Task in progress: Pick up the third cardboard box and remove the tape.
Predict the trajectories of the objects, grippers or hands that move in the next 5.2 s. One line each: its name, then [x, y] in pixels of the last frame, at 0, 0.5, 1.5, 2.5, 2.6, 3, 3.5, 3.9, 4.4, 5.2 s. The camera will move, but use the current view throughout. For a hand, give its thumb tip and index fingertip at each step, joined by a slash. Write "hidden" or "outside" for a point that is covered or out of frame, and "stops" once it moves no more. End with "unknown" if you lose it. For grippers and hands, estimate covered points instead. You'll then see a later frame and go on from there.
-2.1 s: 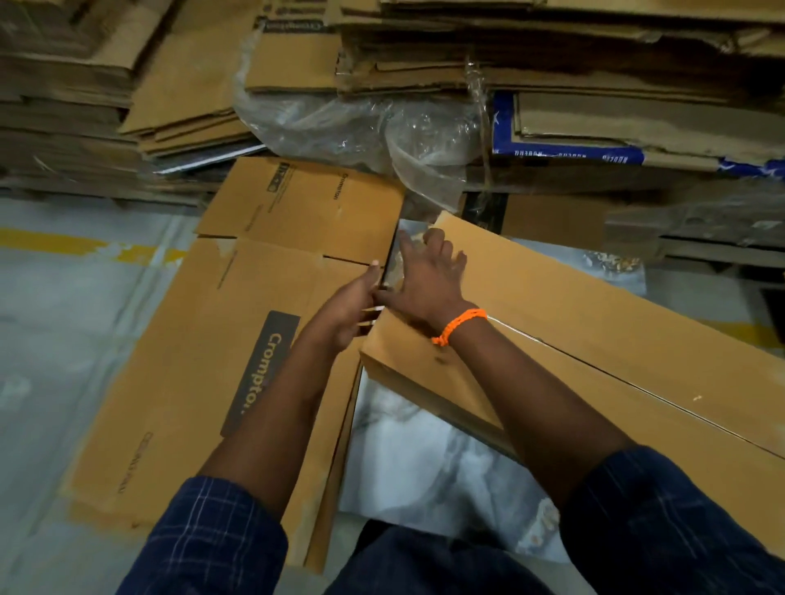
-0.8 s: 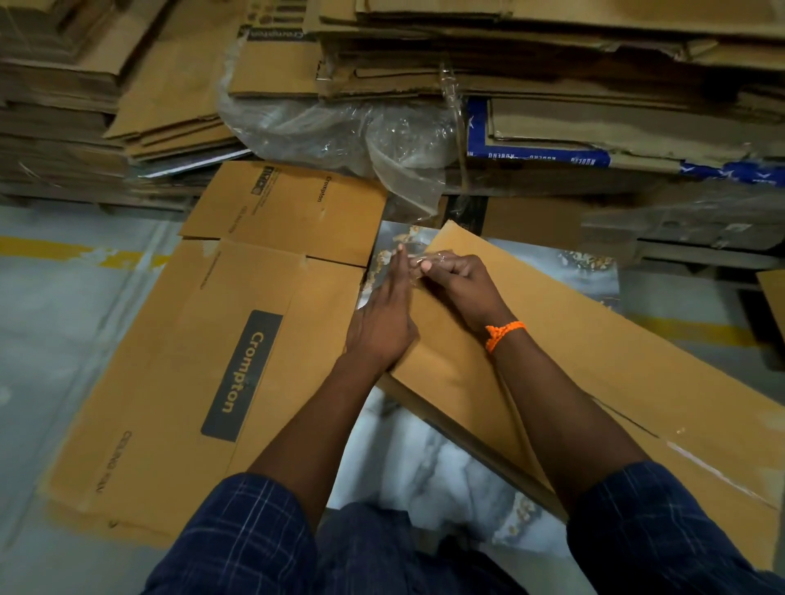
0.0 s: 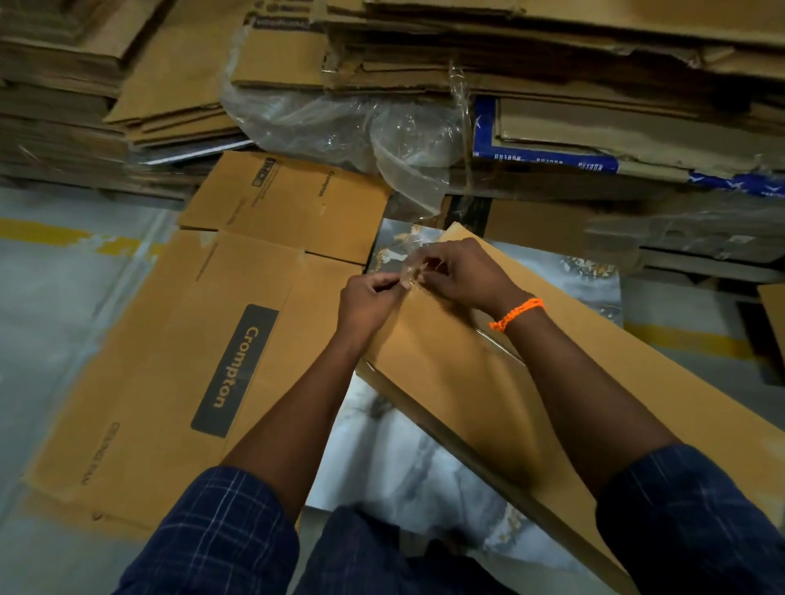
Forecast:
brown Crompton cardboard box: [564, 405] [559, 404] [563, 390] stops
strip of clear packing tape: [411, 272] [406, 277] [400, 271] [402, 264] [405, 271] [411, 274] [408, 271] [403, 275] [406, 291] [406, 272]
left hand: [407, 284]/[401, 276] [407, 283]/[407, 278] [401, 272]/[397, 271] [413, 290]/[412, 271] [407, 288]/[406, 281] [400, 282]/[403, 281] [399, 270]/[402, 262] [392, 269]/[393, 261] [404, 315]/[406, 308] [407, 279]/[400, 266]
right hand: [427, 275]/[411, 268] [410, 270]/[398, 260] [418, 281]/[419, 276] [405, 270]/[414, 266] [409, 267]/[417, 263] [430, 289]/[452, 221] [420, 288]/[419, 266] [417, 290]/[419, 293] [425, 296]/[421, 293] [420, 280]/[413, 258]

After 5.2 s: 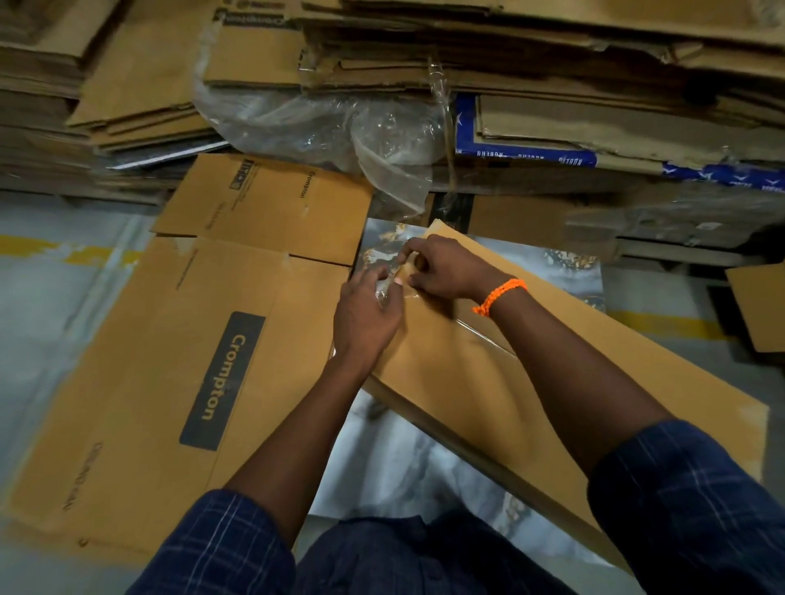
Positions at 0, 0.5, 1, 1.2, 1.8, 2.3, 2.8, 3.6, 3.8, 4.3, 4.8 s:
strip of clear packing tape: [395, 272] [403, 270] [410, 280] [409, 286] [409, 290] [395, 291] [389, 271] [398, 245] [475, 222] [569, 231] [537, 342]
left hand: [397, 280]/[389, 267] [393, 276]/[395, 265] [386, 280]/[394, 271] [384, 279]/[391, 273] [392, 279]/[397, 268] [370, 255]/[385, 282] [387, 226]/[380, 256] [393, 285]/[385, 258] [389, 274]/[383, 262] [424, 296]/[421, 268] [496, 349]/[494, 308]
right hand: [410, 280]/[401, 258] [406, 261]/[405, 266] [431, 271]/[428, 265] [440, 290]/[434, 291] [436, 299]/[427, 297] [423, 311]/[415, 294] [419, 311]/[409, 285] [400, 257]/[412, 279] [463, 227]/[456, 241] [566, 221]/[543, 241] [551, 345]/[578, 360]

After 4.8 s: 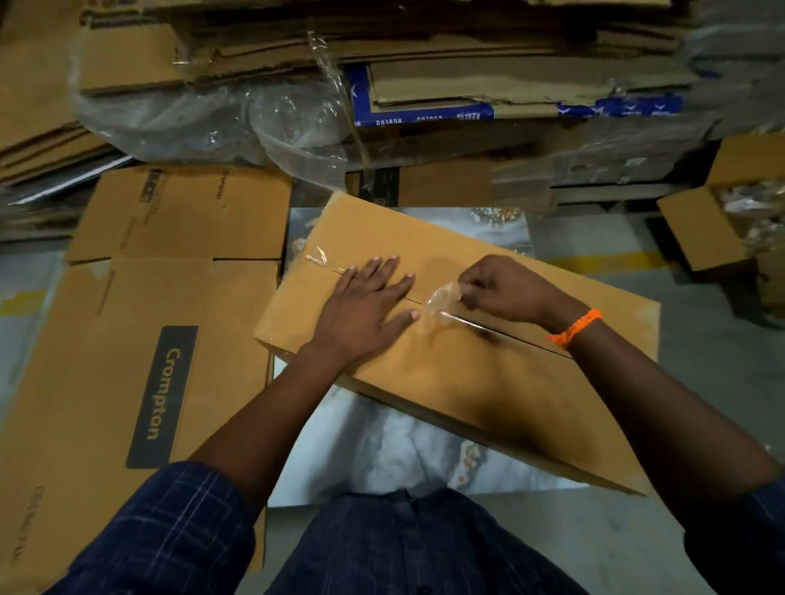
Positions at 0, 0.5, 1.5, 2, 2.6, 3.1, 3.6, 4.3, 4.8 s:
brown Crompton cardboard box: [460, 325] [454, 316] [444, 315] [451, 318] [451, 317] [458, 321] [475, 326] stops
strip of clear packing tape: [446, 294] [579, 264] [720, 334] outside [711, 374] [759, 322] [636, 332] [439, 340] [459, 323]
left hand: [413, 310]/[409, 271] [515, 351]/[505, 296] [536, 342]/[543, 309] [611, 379]/[608, 340] [661, 412]/[647, 340] [685, 377]/[649, 341] [668, 282]/[663, 307] [438, 294]/[456, 315] [398, 312]/[411, 294]
right hand: [459, 295]/[485, 304] [549, 266]/[550, 287] [692, 334]/[671, 322] outside [705, 374]/[685, 373] [749, 308]/[729, 314] [621, 339]/[651, 277] [461, 316]/[452, 303] [408, 288]/[401, 289]

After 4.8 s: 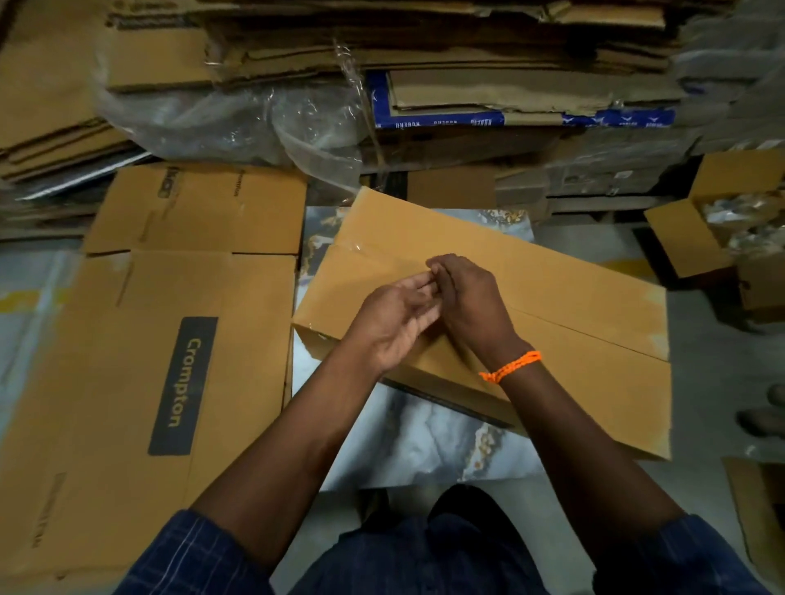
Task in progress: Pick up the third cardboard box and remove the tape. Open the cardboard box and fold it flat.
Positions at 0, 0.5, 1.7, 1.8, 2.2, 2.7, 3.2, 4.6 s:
brown Crompton cardboard box: [497, 309] [497, 309] [482, 313] [479, 316] [501, 316] [507, 349] [487, 364] [463, 340]
strip of clear packing tape: [489, 303] [509, 286] [579, 197] [579, 197] hidden hidden hidden hidden
left hand: [429, 294]/[439, 279] [495, 282]/[498, 276] [585, 342]/[566, 326] [589, 351]/[563, 333] [642, 368]/[595, 334] [664, 376]/[608, 407] [545, 413]/[518, 400] [331, 255]/[326, 249]
right hand: [438, 272]/[429, 274] [492, 257]/[515, 290] [587, 267]/[584, 252] [594, 291]/[597, 268] [636, 370]/[638, 299] [640, 341]/[647, 326] [653, 308]/[658, 301] [322, 208]/[321, 214]

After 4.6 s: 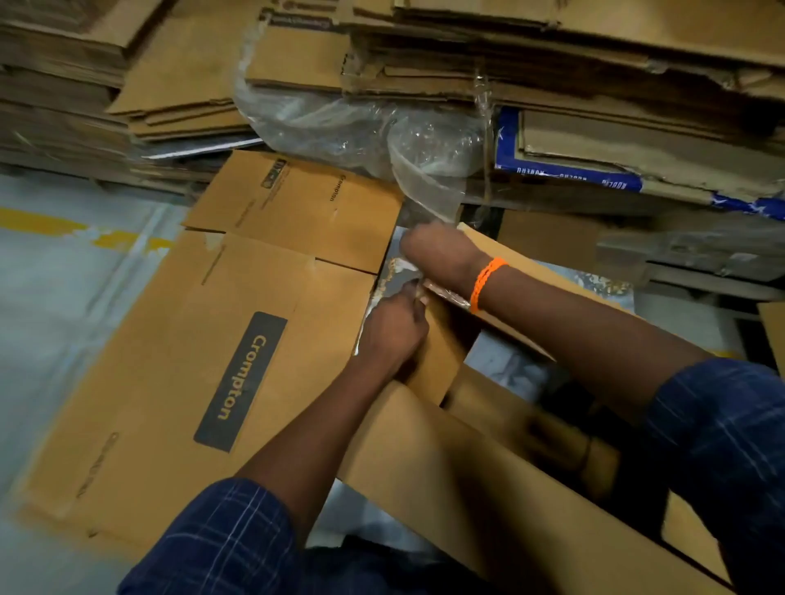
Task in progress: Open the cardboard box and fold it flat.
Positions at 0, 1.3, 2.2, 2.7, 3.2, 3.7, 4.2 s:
brown Crompton cardboard box: [540, 429] [548, 407] [563, 387] [541, 392] [541, 386] [605, 416] [620, 432]
left hand: [420, 297]/[415, 288] [434, 277]/[426, 268] [442, 226]/[445, 224] [422, 294]/[413, 266] [515, 324]/[516, 262] outside/[736, 490] outside
right hand: [425, 248]/[421, 253] [427, 233]/[450, 214] [611, 226]/[620, 199] [553, 282]/[556, 234] [633, 394]/[686, 335] outside [773, 534]/[741, 545]

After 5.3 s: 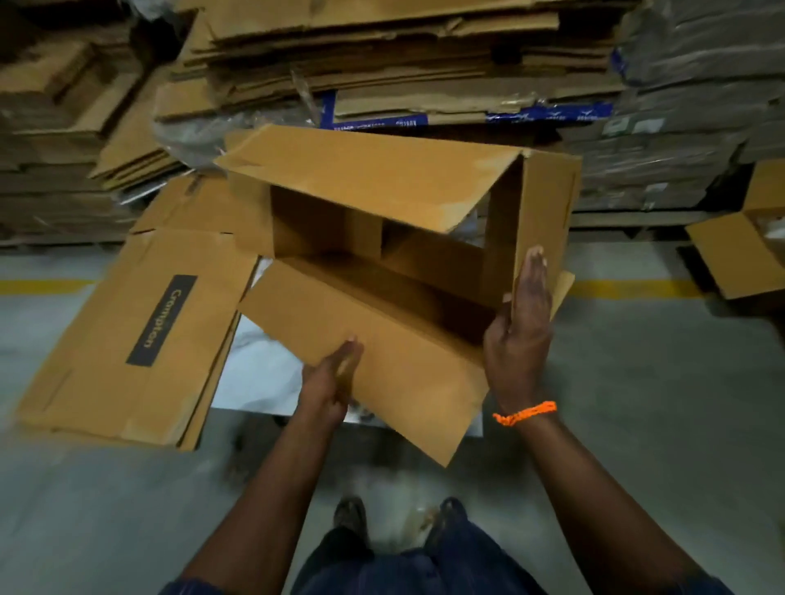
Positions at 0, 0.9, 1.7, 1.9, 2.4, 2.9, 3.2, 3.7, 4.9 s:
brown Crompton cardboard box: [405, 270] [318, 314] [345, 359] [357, 367] [331, 338] [296, 372] [308, 344] [309, 361] [309, 366]
left hand: [358, 341]/[339, 344] [261, 359]/[265, 329] [239, 386]/[241, 359] [251, 375]/[245, 342] [312, 460]/[329, 461] [184, 456]/[247, 449] [271, 492]/[279, 503] [272, 539]/[277, 524] [239, 426]/[193, 407]
right hand: [512, 312]/[536, 256] [329, 447]/[306, 374] [477, 364]/[599, 359] [525, 397]/[534, 384] [441, 392]/[456, 394] [282, 469]/[307, 401] [263, 447]/[295, 372] [244, 439]/[284, 369] [403, 388]/[402, 396]

